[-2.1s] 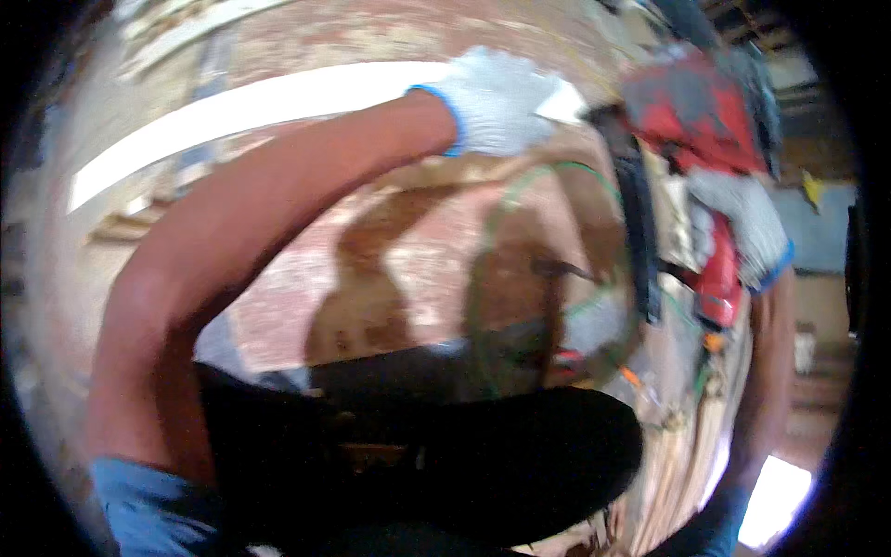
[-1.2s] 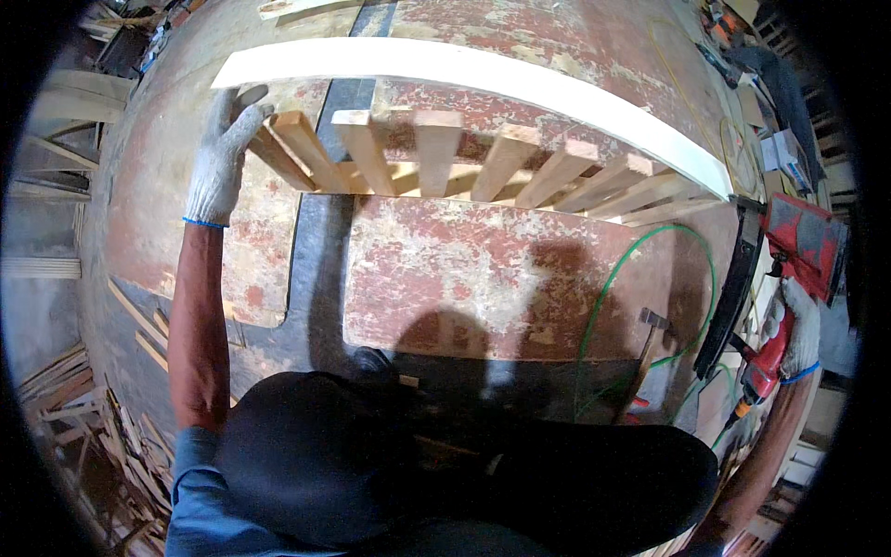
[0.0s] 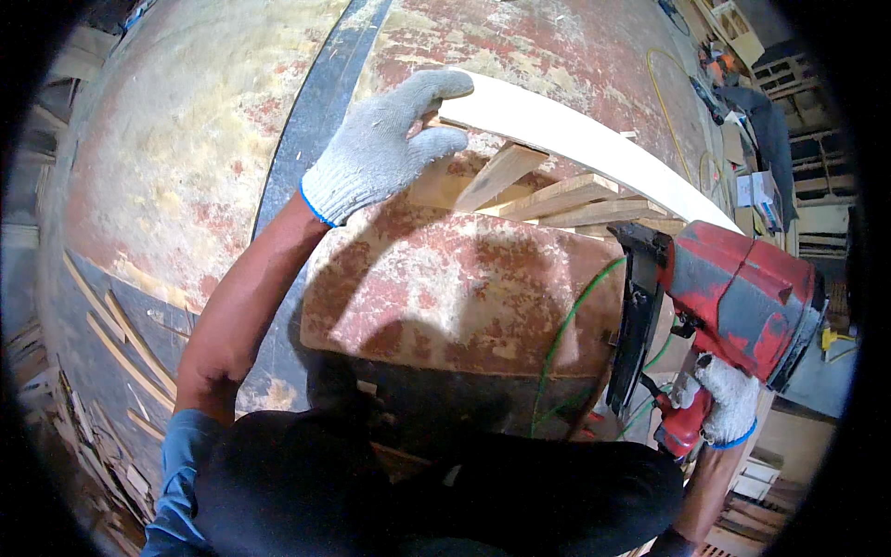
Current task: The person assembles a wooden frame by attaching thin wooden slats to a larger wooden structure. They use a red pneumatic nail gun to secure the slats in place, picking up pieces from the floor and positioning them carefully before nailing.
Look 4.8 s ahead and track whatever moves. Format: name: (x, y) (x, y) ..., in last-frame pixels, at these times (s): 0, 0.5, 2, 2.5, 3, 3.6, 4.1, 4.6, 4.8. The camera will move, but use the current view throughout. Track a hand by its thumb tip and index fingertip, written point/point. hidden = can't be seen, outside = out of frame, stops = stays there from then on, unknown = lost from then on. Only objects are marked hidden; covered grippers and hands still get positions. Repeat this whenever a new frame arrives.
red pneumatic nail gun: (724, 306) (720, 222) (693, 180) (693, 170) (693, 144) (685, 131) (686, 142) (733, 236) (721, 257)
long pale wooden plank: (599, 146) (559, 124) (547, 113) (543, 108) (577, 131) stops
left hand: (450, 139)/(458, 85) (465, 152)/(456, 103) (457, 152)/(469, 90) (456, 142)/(453, 87) (455, 174)/(453, 156) (455, 173)/(449, 156) (454, 172)/(450, 148) (433, 155)/(415, 91) (445, 151)/(450, 69)
right hand: (713, 357)/(703, 361) (686, 321)/(685, 319) (670, 292)/(664, 297) (668, 269)/(669, 325) (683, 251)/(680, 307) (673, 254)/(681, 295) (669, 281)/(666, 280) (719, 278)/(703, 330) (708, 297)/(683, 334)

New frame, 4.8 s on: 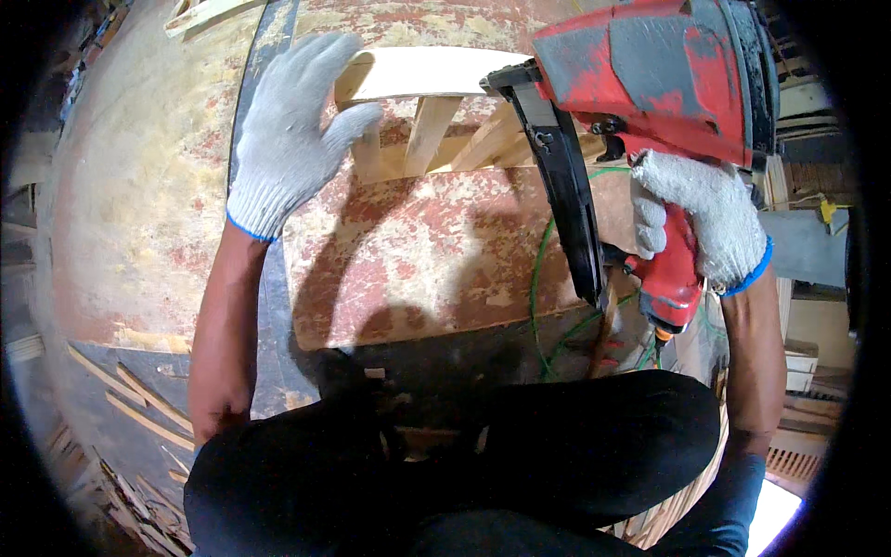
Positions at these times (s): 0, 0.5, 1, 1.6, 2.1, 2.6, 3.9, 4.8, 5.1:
red pneumatic nail gun: (647, 118) (643, 100) (634, 74) (629, 54) (634, 67) (693, 129) (680, 180) (703, 133) (707, 113)
left hand: (370, 109)/(353, 41) (401, 102)/(403, 51) (402, 109)/(415, 53) (405, 106)/(413, 50) (395, 109)/(412, 50) (396, 98)/(398, 43) (512, 93)/(510, 37) (518, 105)/(520, 49) (518, 108)/(518, 50)
right hand: (647, 157)/(638, 201) (644, 155)/(648, 201) (662, 136)/(672, 176) (664, 110)/(668, 147) (668, 116)/(679, 157) (688, 171)/(686, 196) (669, 206)/(645, 246) (696, 204)/(686, 227) (711, 196)/(689, 199)

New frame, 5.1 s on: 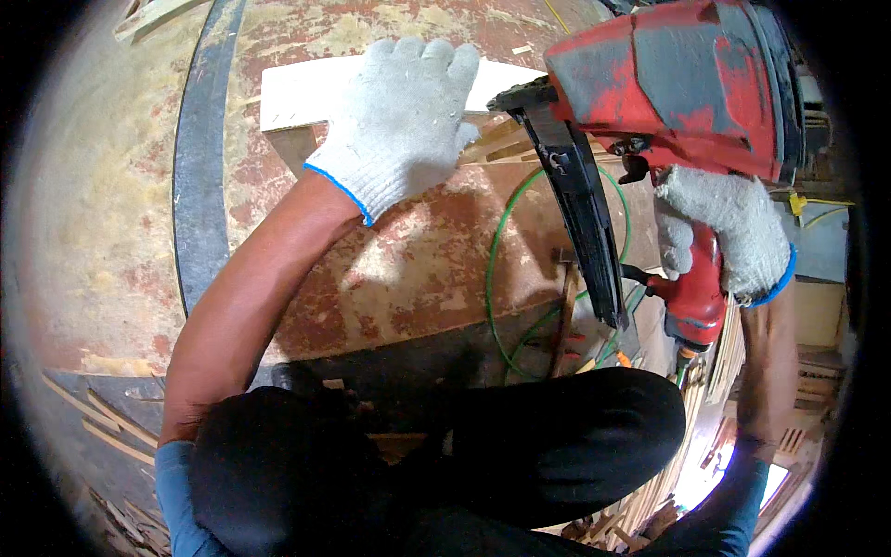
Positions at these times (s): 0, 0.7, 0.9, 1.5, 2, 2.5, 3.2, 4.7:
red pneumatic nail gun: (665, 118) (660, 102) (656, 101) (690, 165) (631, 193) (608, 186) (609, 180) (679, 136)
left hand: (464, 118)/(464, 57) (454, 122)/(465, 56) (453, 119)/(466, 55) (396, 95)/(416, 35) (471, 96)/(467, 27) (485, 99)/(488, 30) (493, 96)/(491, 35) (543, 78)/(528, 91)
right hand: (667, 205)/(644, 207) (674, 159)/(665, 198) (670, 154)/(677, 206) (683, 210)/(685, 248) (615, 218)/(601, 234) (583, 214)/(580, 235) (587, 216)/(585, 242) (677, 182)/(666, 210)

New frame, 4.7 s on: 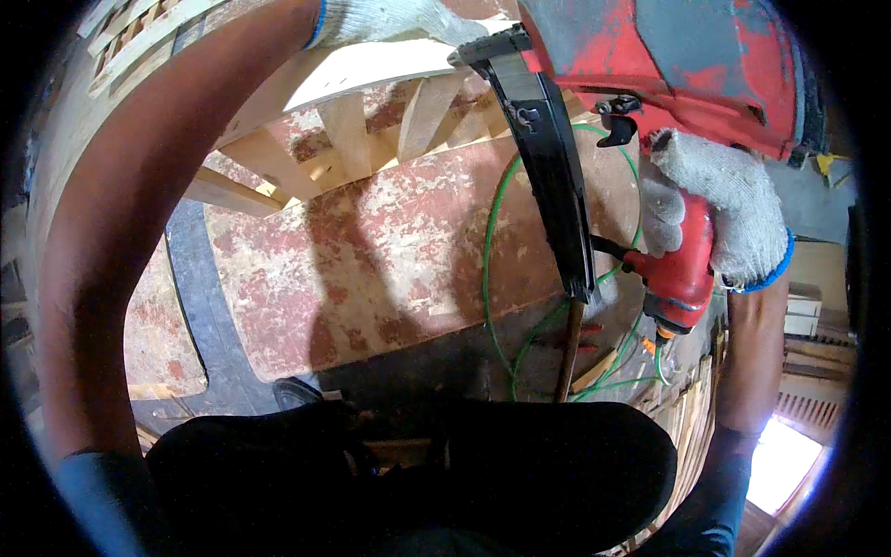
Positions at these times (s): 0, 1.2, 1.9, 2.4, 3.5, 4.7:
red pneumatic nail gun: (661, 84) (658, 70) (641, 16) (638, 15) (623, 231) (640, 230)
left hand: (480, 47)/(477, 65) (453, 47)/(443, 54) (441, 54)/(445, 63) (462, 54)/(439, 61) (423, 78)/(439, 10) (529, 48)/(516, 48)
right hand: (666, 151)/(657, 191) (702, 154)/(689, 198) (702, 72)/(733, 149) (694, 66)/(718, 141) (601, 277)/(597, 276) (606, 292)/(610, 280)

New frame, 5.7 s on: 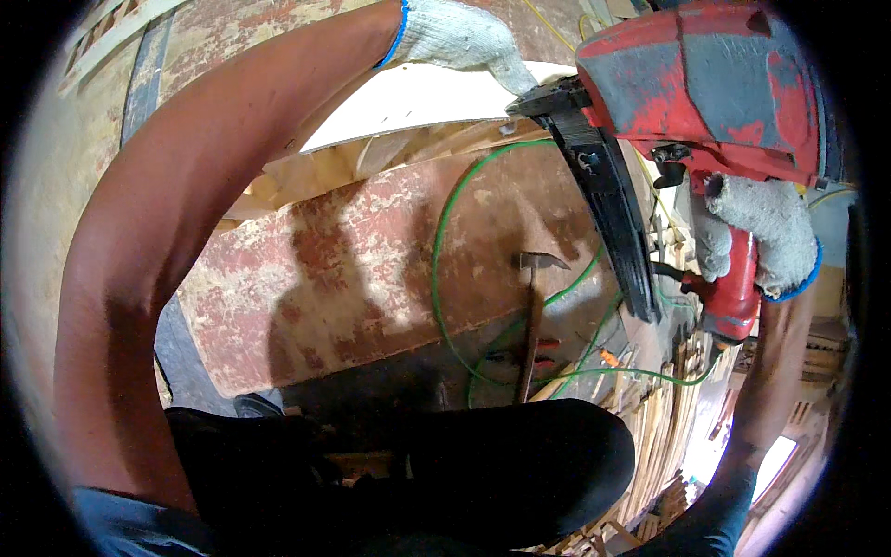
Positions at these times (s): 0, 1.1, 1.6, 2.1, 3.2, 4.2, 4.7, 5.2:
red pneumatic nail gun: (689, 118) (698, 115) (690, 117) (678, 146) (639, 194) outside outside outside
left hand: (502, 84)/(497, 92) (514, 86)/(503, 92) (519, 65)/(508, 82) (410, 111)/(454, 32) (355, 82)/(326, 9) (367, 81)/(326, 42) (368, 95)/(332, 42) (370, 84)/(329, 51)
right hand: (715, 183)/(715, 235) (719, 194)/(722, 236) (707, 178)/(708, 236) (662, 198)/(649, 215) (629, 265)/(613, 303) (597, 61)/(614, 108) (585, 50)/(617, 109) (582, 47)/(623, 115)

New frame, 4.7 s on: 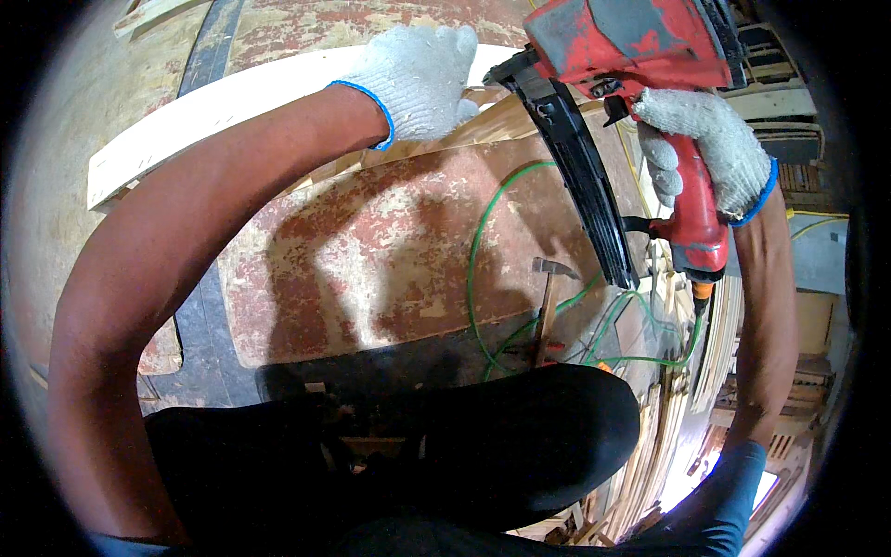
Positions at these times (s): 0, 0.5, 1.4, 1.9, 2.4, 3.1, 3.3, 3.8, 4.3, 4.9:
red pneumatic nail gun: (629, 63) (630, 63) (697, 192) (668, 204) (677, 184) (672, 128) (667, 112) (662, 97) (658, 96) (685, 146)
left hand: (473, 98)/(450, 52) (479, 91)/(450, 58) (431, 109)/(434, 49) (503, 124)/(500, 62) (503, 110)/(492, 62) (516, 105)/(495, 65) (508, 110)/(494, 64) (503, 109)/(495, 69) (499, 110)/(495, 68) (506, 97)/(528, 47)
right hand: (638, 99)/(648, 130) (635, 97)/(651, 134) (688, 225)/(687, 253) (659, 236)/(655, 258) (671, 216)/(665, 242) (665, 160)/(664, 186) (668, 143)/(674, 178) (662, 128)/(672, 164) (655, 127)/(664, 159) (676, 152)/(668, 173)

